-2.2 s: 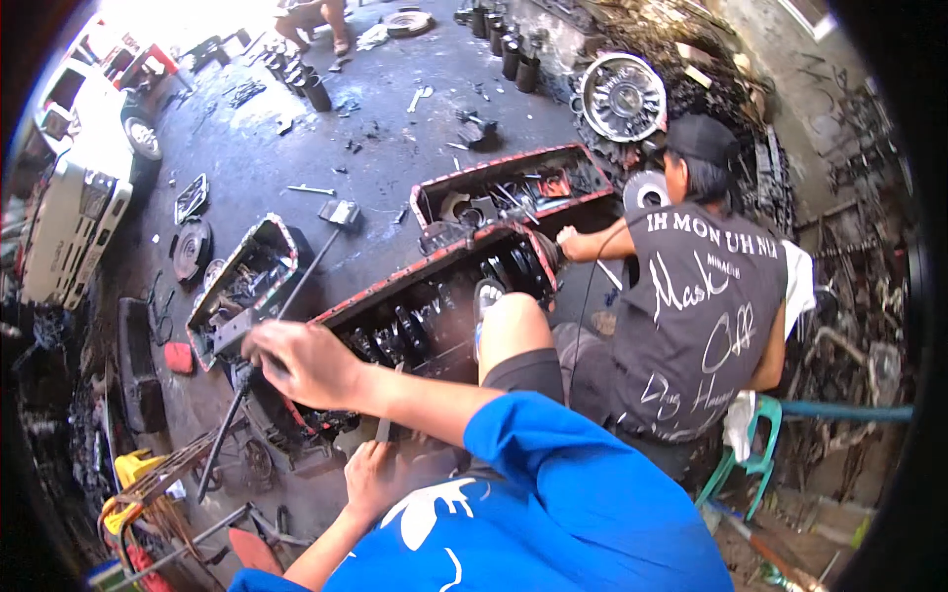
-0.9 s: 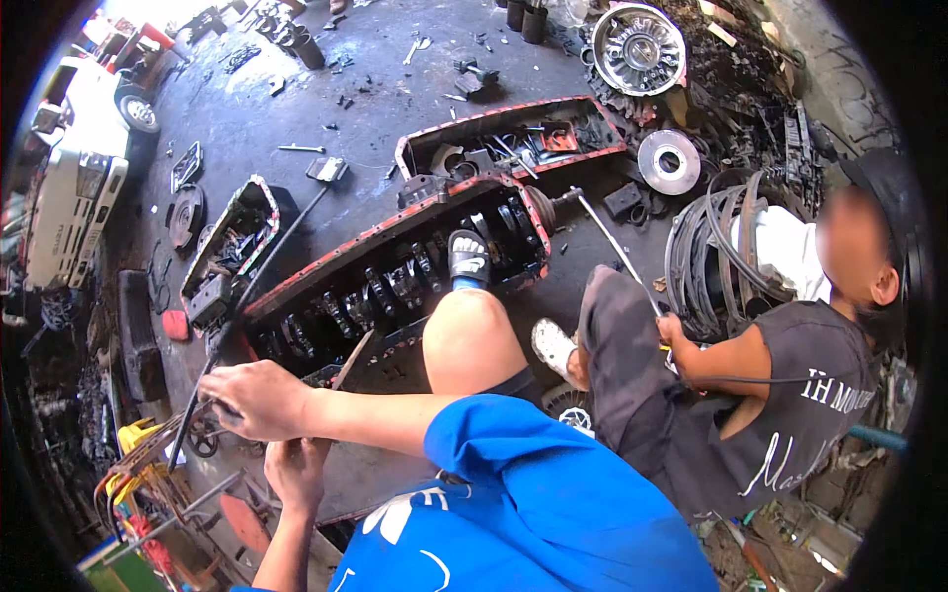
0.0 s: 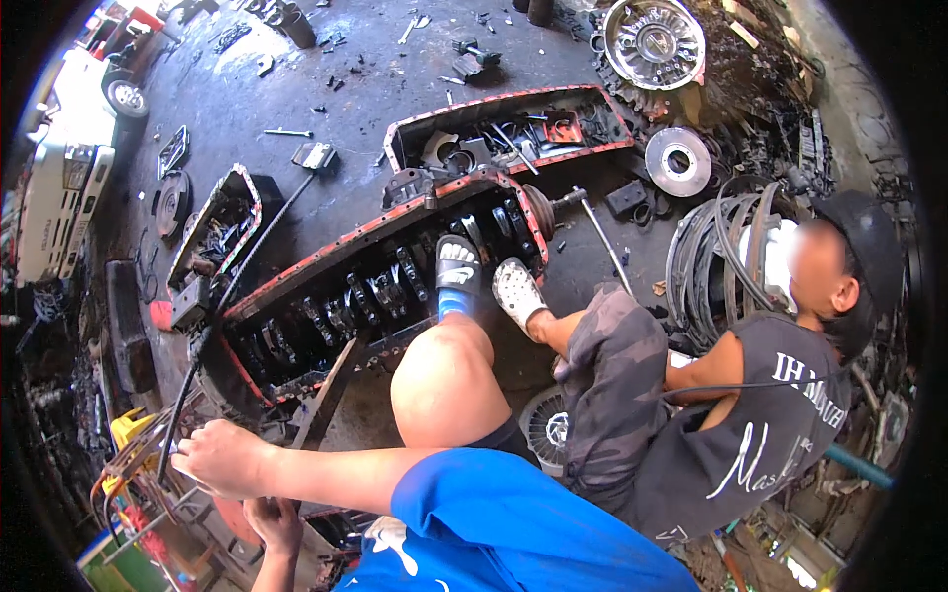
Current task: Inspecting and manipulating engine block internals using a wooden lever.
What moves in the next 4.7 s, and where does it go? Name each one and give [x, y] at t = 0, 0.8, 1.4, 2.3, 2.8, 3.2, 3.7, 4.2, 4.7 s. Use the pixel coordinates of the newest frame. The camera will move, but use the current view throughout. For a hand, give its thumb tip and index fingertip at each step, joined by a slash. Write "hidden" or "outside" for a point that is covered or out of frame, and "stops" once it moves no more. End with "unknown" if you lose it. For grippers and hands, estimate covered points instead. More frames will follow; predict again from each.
long flat wooden lever: [321, 403] [319, 405] [329, 395] [328, 398] [330, 393] [308, 428] [307, 444] stops
left hand: [280, 486]/[272, 484] [290, 490]/[276, 480] [282, 494]/[270, 489] [279, 491]/[270, 480] [280, 491]/[280, 489] [288, 490]/[281, 486] [297, 479]/[290, 475] [297, 477]/[291, 471] [299, 482]/[296, 477]
right hand: [201, 477]/[195, 465] [196, 475]/[192, 467] [189, 476]/[186, 467] [188, 456]/[185, 450] [189, 423]/[184, 410] [183, 439]/[177, 423] [201, 399]/[195, 386] [198, 448]/[193, 434] [204, 457]/[199, 445]

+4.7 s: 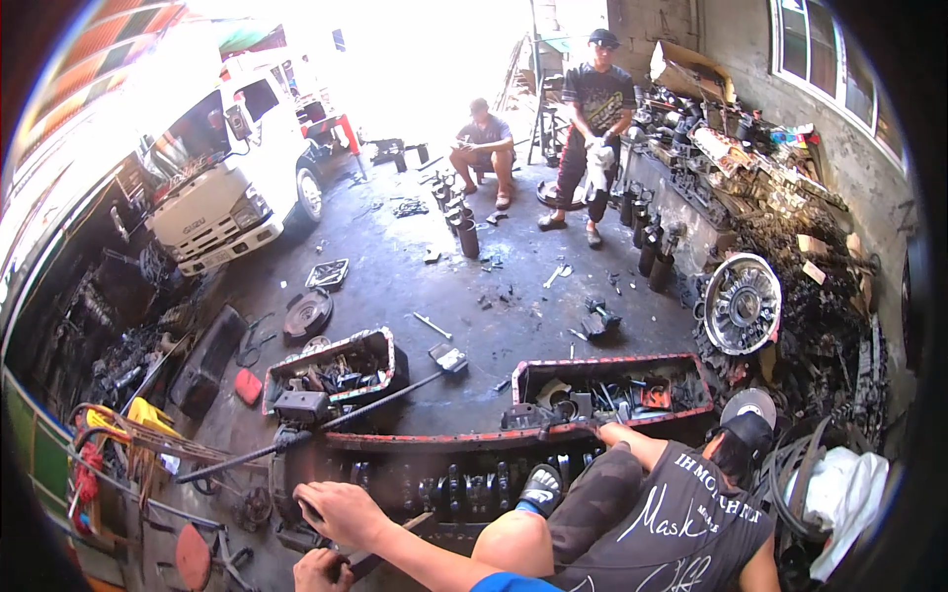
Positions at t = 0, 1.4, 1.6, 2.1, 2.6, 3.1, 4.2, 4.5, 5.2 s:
long flat wooden lever: [379, 552] [384, 550] [379, 549] [382, 543] [381, 547] [383, 548] [415, 525] [419, 528] [423, 525]
left hand: [350, 571]/[348, 567] [347, 572]/[345, 567] [344, 569]/[341, 564] [355, 570]/[349, 565] [345, 564]/[339, 560] [344, 563]/[341, 554] [325, 553]/[319, 545] [337, 556]/[338, 550] [332, 557]/[332, 552]
right hand: [303, 506]/[304, 497] [307, 508]/[309, 499] [306, 510]/[308, 501] [317, 512]/[317, 502] [311, 503]/[311, 493] [315, 498]/[315, 488] [300, 493]/[303, 483] [308, 485]/[312, 479] [315, 486]/[318, 476]

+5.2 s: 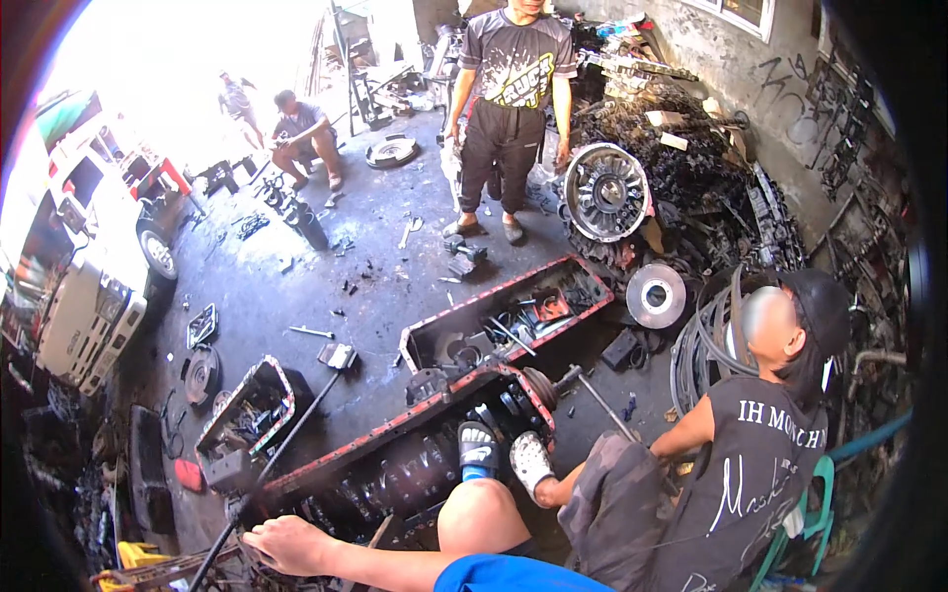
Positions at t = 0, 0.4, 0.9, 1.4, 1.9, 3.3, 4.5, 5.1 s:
long flat wooden lever: [379, 539] [371, 545] [373, 556] [368, 560] [370, 559] [372, 559] [358, 572] [359, 560]
right hand: [260, 554]/[257, 543] [253, 564]/[248, 553] [241, 558]/[240, 550] [241, 560]/[241, 557] [237, 564]/[239, 562] [240, 570]/[244, 570] [265, 573]/[261, 563] [255, 580]/[248, 567]

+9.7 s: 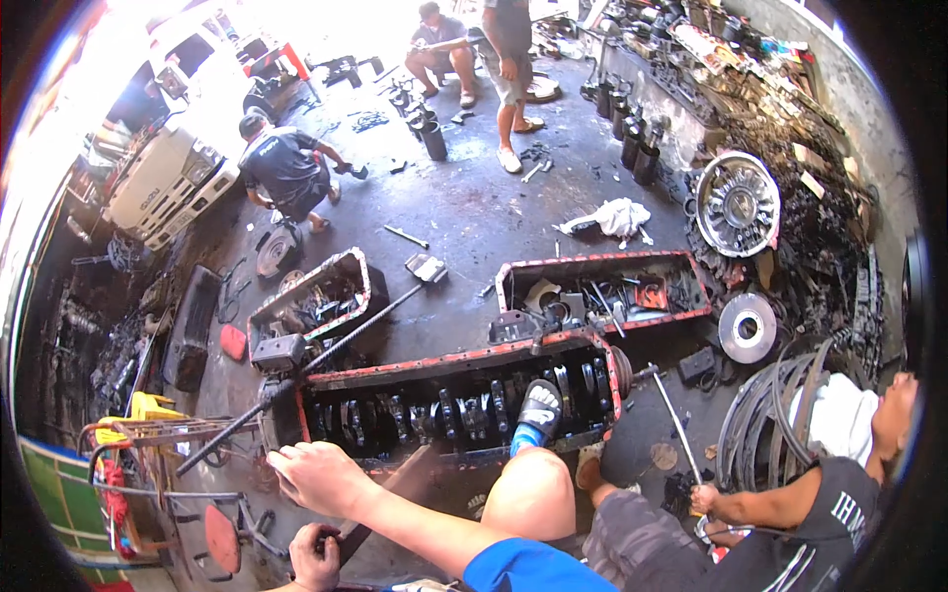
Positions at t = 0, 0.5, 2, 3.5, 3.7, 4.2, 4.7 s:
right hand: [284, 476]/[282, 463] [283, 475]/[281, 461] [265, 462]/[271, 455] [264, 496]/[264, 489] [265, 500]/[266, 496] [255, 493]/[258, 487] [251, 497]/[254, 490]

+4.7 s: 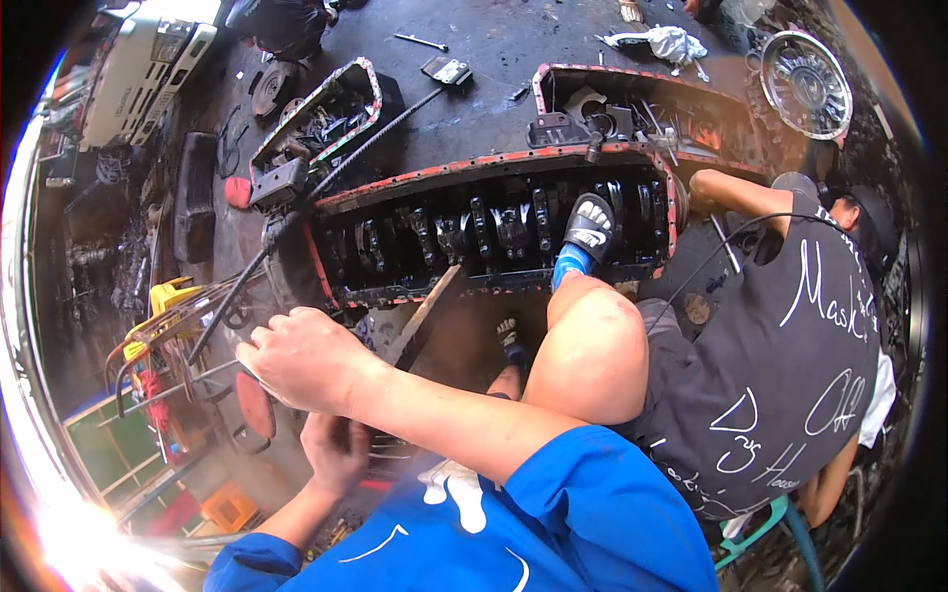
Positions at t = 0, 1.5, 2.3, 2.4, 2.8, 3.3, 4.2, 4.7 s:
long flat wooden lever: [416, 327] [436, 315] [434, 316] [432, 317] [434, 315] [416, 328] stops
left hand: [363, 417]/[360, 399] [359, 396]/[353, 381] [354, 397]/[348, 386] [356, 397]/[351, 390] [354, 398]/[352, 392] [363, 398]/[365, 395] stops
right hand: [267, 366]/[268, 356] [270, 338]/[273, 332] [269, 339]/[273, 330] [273, 339]/[276, 330] [276, 331]/[277, 325] [299, 325]/[298, 310] [298, 314]/[299, 299] [285, 315]/[283, 297]

